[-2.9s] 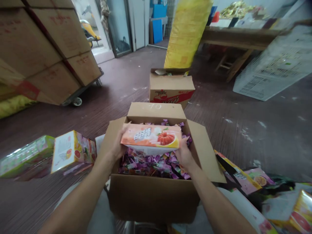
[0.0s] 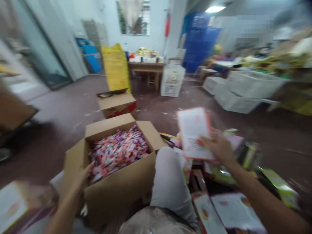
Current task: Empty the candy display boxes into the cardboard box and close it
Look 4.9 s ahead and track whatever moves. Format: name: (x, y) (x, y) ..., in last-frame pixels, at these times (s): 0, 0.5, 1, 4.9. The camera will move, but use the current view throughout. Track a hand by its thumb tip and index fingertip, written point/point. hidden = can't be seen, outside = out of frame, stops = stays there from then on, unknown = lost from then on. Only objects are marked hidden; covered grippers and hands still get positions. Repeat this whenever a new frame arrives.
green and pink guava candy display box: (57, 181) (57, 181) (57, 181) (100, 141)

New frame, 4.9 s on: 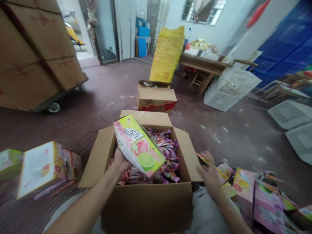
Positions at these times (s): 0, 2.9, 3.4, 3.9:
green and pink guava candy display box: (138, 146) hidden (133, 149) (152, 141)
left hand: (127, 141)/(135, 137) (130, 136)/(127, 138) unknown

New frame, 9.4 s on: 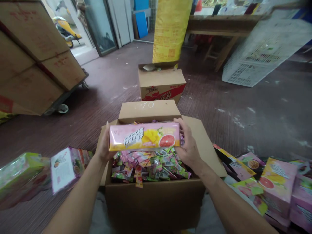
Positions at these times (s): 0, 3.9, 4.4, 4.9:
purple passion fruit candy display box: (66, 169) (66, 169) (68, 167) (104, 148)

